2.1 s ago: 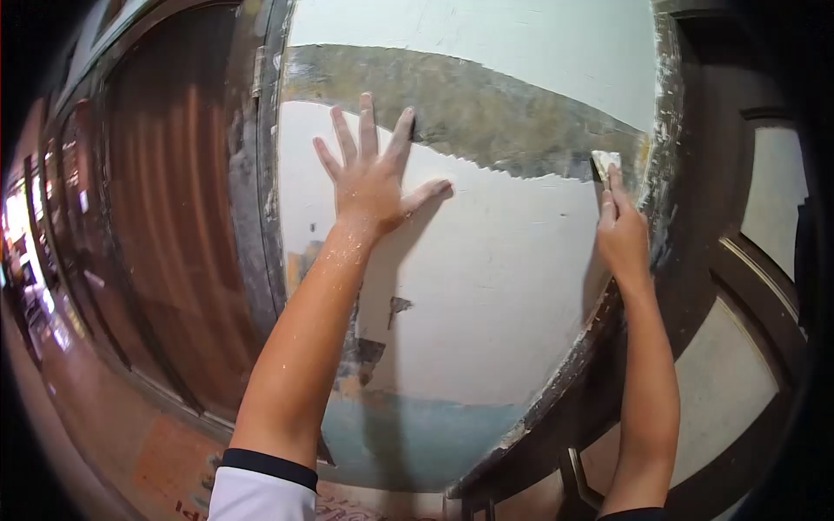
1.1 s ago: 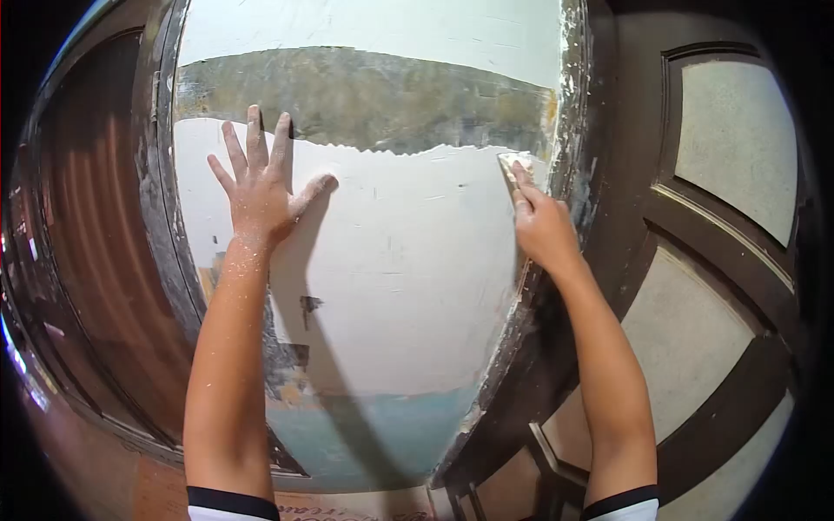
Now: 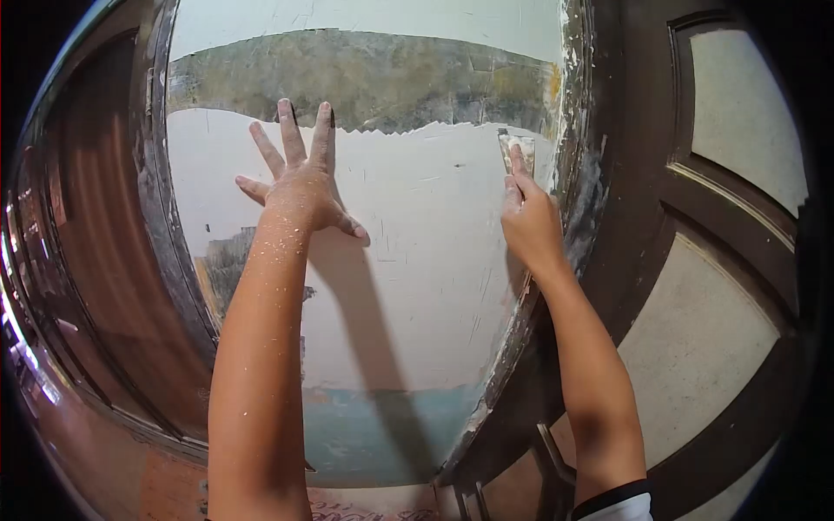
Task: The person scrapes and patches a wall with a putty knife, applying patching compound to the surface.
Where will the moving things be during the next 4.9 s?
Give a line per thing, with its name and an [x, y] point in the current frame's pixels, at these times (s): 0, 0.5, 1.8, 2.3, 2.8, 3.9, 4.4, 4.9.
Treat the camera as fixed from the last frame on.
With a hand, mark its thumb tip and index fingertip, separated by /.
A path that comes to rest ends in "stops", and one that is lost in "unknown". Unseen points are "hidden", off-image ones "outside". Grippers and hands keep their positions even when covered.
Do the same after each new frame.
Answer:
metal putty knife with orange handle: [519, 162] [519, 157] [509, 155] [504, 151] [508, 162] [499, 157] [497, 154] [496, 161]
right hand: [509, 181]/[507, 173] [511, 178]/[508, 166] [501, 178]/[502, 141] [499, 170]/[495, 134] [504, 184]/[502, 154] [495, 179]/[492, 149] [493, 177]/[489, 146] [491, 184]/[488, 154]

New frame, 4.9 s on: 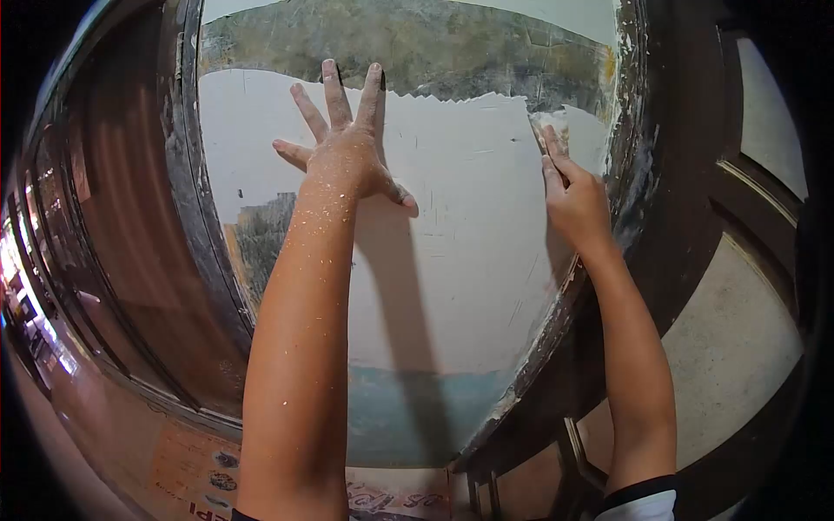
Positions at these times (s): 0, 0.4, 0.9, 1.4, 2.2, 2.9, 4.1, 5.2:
metal putty knife with orange handle: [551, 139] [548, 143] [541, 148] [536, 145] [526, 143] [526, 147] [528, 145] [548, 151]
right hand: [546, 163]/[543, 131] [540, 168]/[541, 146] [530, 166]/[533, 134] [523, 164]/[519, 161] [509, 166]/[511, 146] [513, 167]/[513, 146] [513, 163]/[511, 145] [540, 166]/[534, 156]

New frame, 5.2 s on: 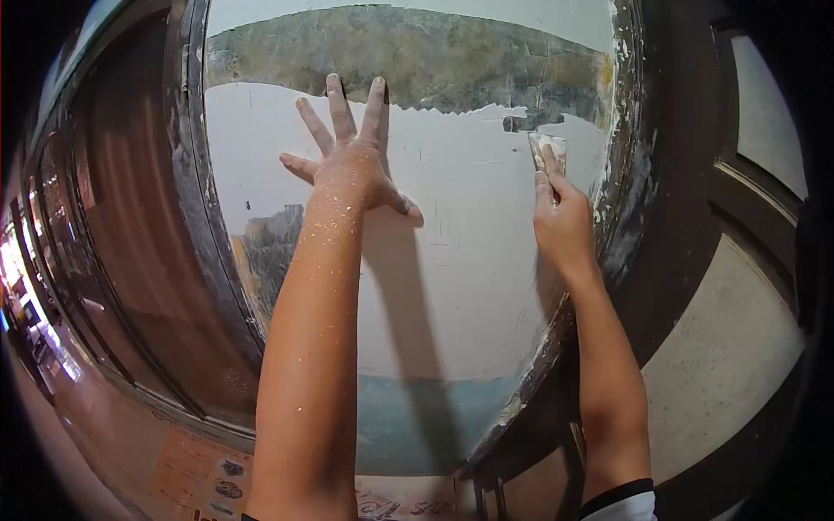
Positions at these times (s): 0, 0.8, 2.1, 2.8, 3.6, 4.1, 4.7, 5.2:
metal putty knife with orange handle: [549, 160] [562, 150] [571, 152] [572, 144] [566, 151] [565, 143] [572, 149] [575, 152]
right hand: [541, 175]/[535, 165] [552, 165]/[547, 161] [564, 161]/[559, 155] [563, 156]/[558, 152] [554, 168]/[556, 152] [555, 155]/[553, 154] [564, 157]/[559, 147] [564, 162]/[558, 159]

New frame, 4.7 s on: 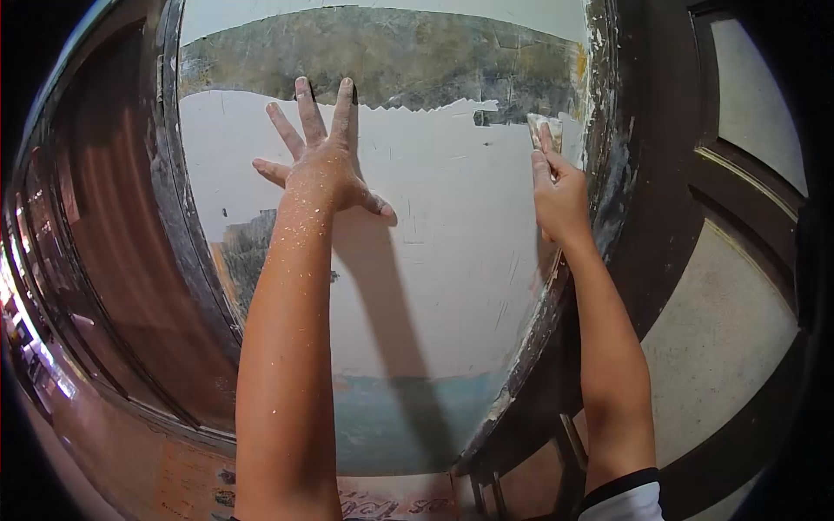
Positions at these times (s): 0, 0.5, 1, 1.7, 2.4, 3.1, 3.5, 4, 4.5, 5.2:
metal putty knife with orange handle: [546, 141] [550, 143] [551, 143] [556, 142] [552, 152] [551, 142] [556, 145] [558, 155] stops
right hand: [538, 149]/[534, 139] [538, 154]/[532, 151] [541, 152]/[532, 153] [546, 150]/[538, 146] [541, 165]/[543, 153] [543, 153]/[539, 151] [546, 156]/[541, 149] [546, 164]/[545, 158] [547, 159]/[542, 160] [546, 160]/[553, 135]

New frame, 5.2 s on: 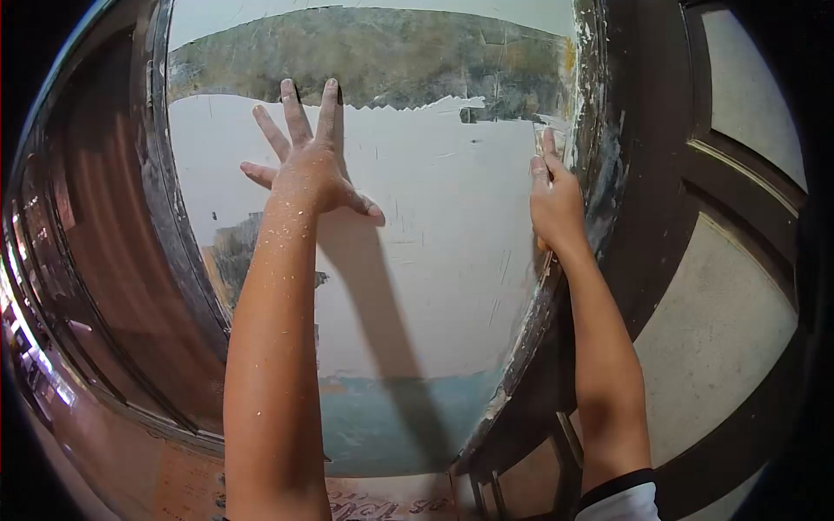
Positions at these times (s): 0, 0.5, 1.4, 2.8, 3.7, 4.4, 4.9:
metal putty knife with orange handle: [545, 148] [542, 149] [544, 136] [548, 143] [547, 76] [554, 63] [543, 53]
right hand: [535, 156]/[542, 130] [532, 153]/[531, 145] [531, 149]/[536, 136] [539, 149]/[551, 115] [539, 80]/[544, 63] [543, 63]/[546, 46] [536, 52]/[537, 36]

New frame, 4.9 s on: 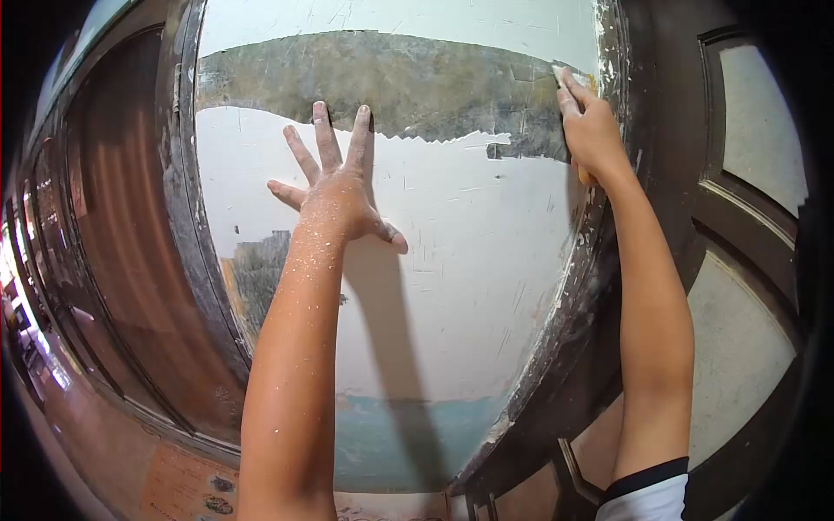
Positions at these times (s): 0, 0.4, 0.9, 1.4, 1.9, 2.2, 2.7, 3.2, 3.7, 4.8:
metal putty knife with orange handle: [568, 91] [555, 82] [539, 144] [531, 164] [530, 166] [527, 165] [522, 164] [513, 153] [519, 164] [515, 156]
right hand: [561, 91]/[563, 73] [548, 93]/[549, 76] [539, 160]/[531, 119] [525, 184]/[521, 143] [524, 182]/[518, 147] [523, 183]/[517, 142] [517, 186]/[514, 146] [513, 182]/[504, 136] [517, 190]/[506, 153] [517, 186]/[498, 145]

